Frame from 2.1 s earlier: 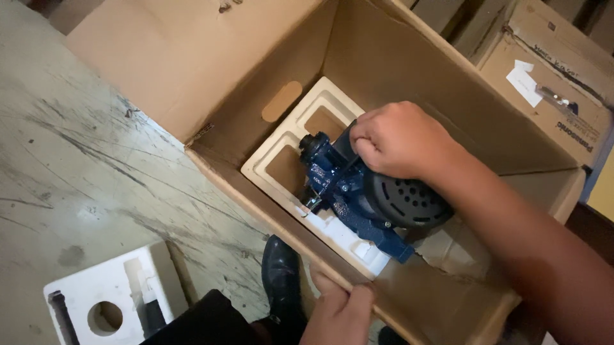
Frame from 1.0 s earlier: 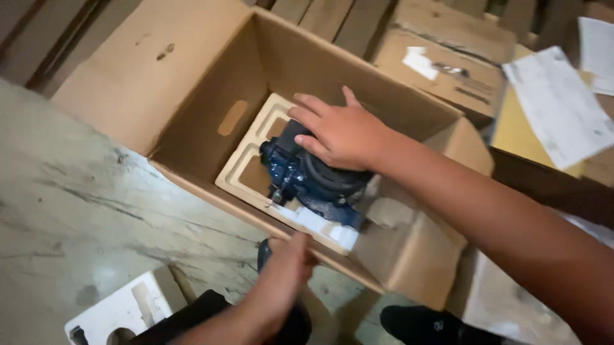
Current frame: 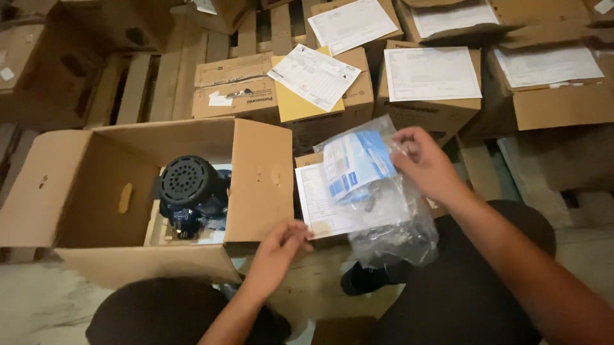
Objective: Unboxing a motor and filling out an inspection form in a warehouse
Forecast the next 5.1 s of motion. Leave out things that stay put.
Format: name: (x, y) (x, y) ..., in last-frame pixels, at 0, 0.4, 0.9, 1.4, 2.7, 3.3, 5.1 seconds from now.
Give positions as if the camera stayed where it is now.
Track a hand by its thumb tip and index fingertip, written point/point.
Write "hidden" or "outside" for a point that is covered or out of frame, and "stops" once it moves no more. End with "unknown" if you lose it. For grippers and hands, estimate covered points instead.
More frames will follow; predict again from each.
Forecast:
clear plastic bag with blue and white leaflet: (376, 187) (310, 225) (276, 238) (164, 120) (260, 155) (246, 146) (264, 152)
clear pen with black cap: hidden (346, 164) (346, 164) (369, 178) (362, 149) (339, 151) (342, 161)
left hand: (299, 235)/(306, 230) (245, 193)/(273, 181) (217, 248)/(212, 218) (118, 137)/(124, 121) (223, 192)/(224, 175) (234, 173)/(212, 165) (322, 259)/(322, 208)
right hand: (392, 156)/(393, 141) (356, 177)/(342, 143) (376, 190)/(353, 175) (388, 170)/(386, 171) (387, 143)/(368, 163) (342, 164)/(329, 186) (320, 189)/(317, 179)

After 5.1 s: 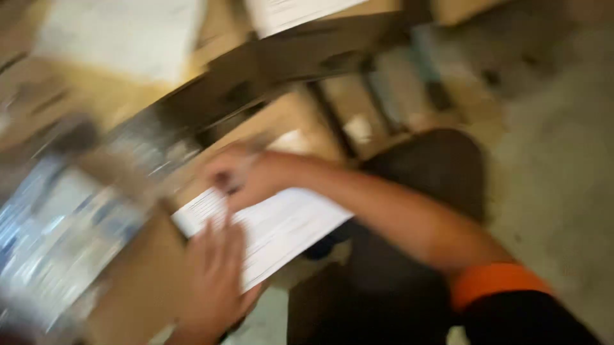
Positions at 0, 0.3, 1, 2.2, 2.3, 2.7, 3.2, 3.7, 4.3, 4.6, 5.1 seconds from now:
clear pen with black cap: (240, 172) hidden hidden (299, 174) (302, 175) (298, 174) (297, 171) (297, 170) (300, 170) (300, 171) (295, 174)
right hand: (227, 208)/(217, 195) (159, 242)/(157, 242) (156, 242)/(145, 240) (253, 199)/(259, 199) (255, 198)/(263, 198) (247, 205)/(263, 197) (255, 197)/(269, 194) (256, 198)/(267, 198) (258, 196)/(267, 197) (259, 196)/(267, 196) (247, 203)/(259, 200)

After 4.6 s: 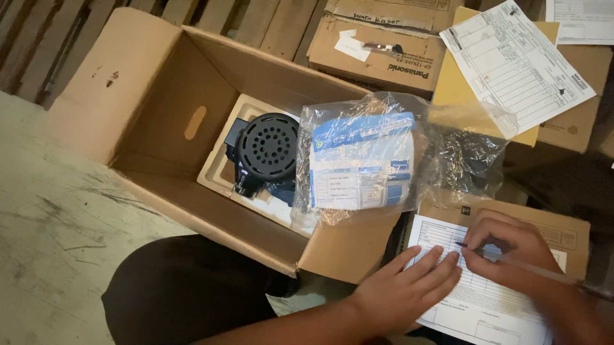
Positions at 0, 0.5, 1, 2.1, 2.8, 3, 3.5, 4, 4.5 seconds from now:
left hand: (420, 320)/(457, 271) (429, 309)/(459, 269) (420, 309)/(459, 268) (412, 320)/(458, 267) (411, 318)/(458, 267) (411, 318)/(458, 267) (410, 321)/(458, 268) (412, 319)/(457, 268) (412, 314)/(457, 267)
right hand: (462, 248)/(474, 255) (460, 247)/(474, 255) (460, 245)/(481, 251) (457, 248)/(479, 255) (458, 247)/(480, 254) (459, 246)/(481, 254) (460, 247)/(482, 253) (465, 246)/(487, 255) (464, 245)/(482, 254)

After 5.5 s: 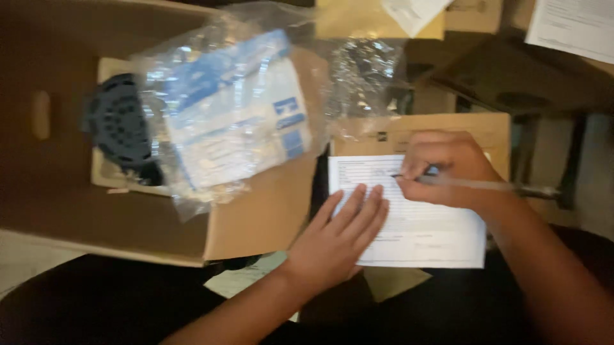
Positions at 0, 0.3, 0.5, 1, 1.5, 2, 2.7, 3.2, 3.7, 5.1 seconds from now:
clear pen with black cap: (475, 185) (471, 197) (464, 192) (465, 192) (468, 191) (468, 188) (458, 191) (460, 205) (451, 200) (446, 186)
left hand: (358, 260)/(385, 205) (363, 243)/(385, 205) (366, 243)/(384, 205) (355, 262)/(384, 202) (355, 260)/(384, 202) (360, 255)/(384, 206) (362, 259)/(379, 206) (365, 255)/(380, 205) (364, 236)/(378, 206) (363, 233)/(375, 202)
right hand: (392, 181)/(417, 181) (390, 184)/(410, 183) (389, 186)/(408, 185) (393, 176)/(399, 182) (391, 178)/(409, 185) (391, 184)/(417, 182) (389, 184)/(407, 189) (388, 184)/(407, 195) (378, 184)/(396, 190) (387, 183)/(406, 187)

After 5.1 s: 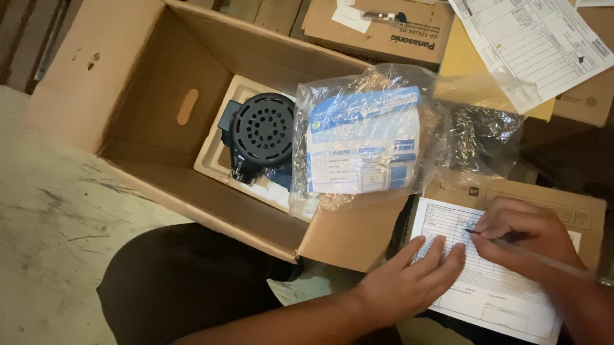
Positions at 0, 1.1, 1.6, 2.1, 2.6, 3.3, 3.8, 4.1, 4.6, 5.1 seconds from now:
clear pen with black cap: (539, 257) (539, 259) (539, 258) (551, 263) (546, 262) (550, 264) (553, 265) (554, 267) (555, 267) (567, 262)
right hand: (472, 239)/(493, 247) (472, 238)/(490, 248) (472, 239)/(493, 246) (469, 237)/(487, 243) (467, 234)/(488, 243) (468, 236)/(489, 245) (472, 235)/(497, 245) (471, 235)/(496, 246) (473, 236)/(492, 244) (477, 235)/(509, 245)

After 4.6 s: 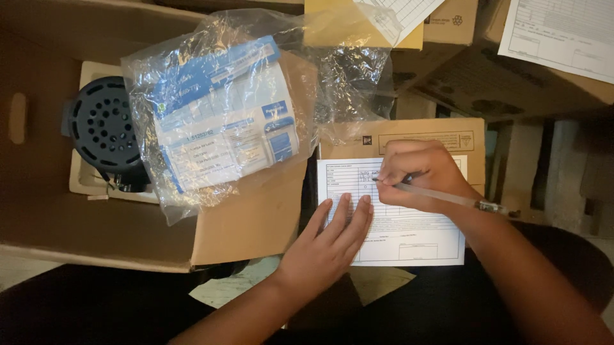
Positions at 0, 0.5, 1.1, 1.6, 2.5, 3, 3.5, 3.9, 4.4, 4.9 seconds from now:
clear pen with black cap: (444, 196) (452, 189) (438, 198) (442, 198) (449, 199) (450, 199) (449, 198) (463, 196) (436, 196) (448, 200)
right hand: (373, 186)/(391, 189) (377, 184)/(404, 186) (379, 191)/(395, 191) (379, 193)/(394, 190) (376, 187)/(395, 189) (376, 184)/(397, 187) (378, 186)/(396, 188) (393, 194)/(405, 188) (388, 190)/(401, 192) (381, 191)/(397, 195)

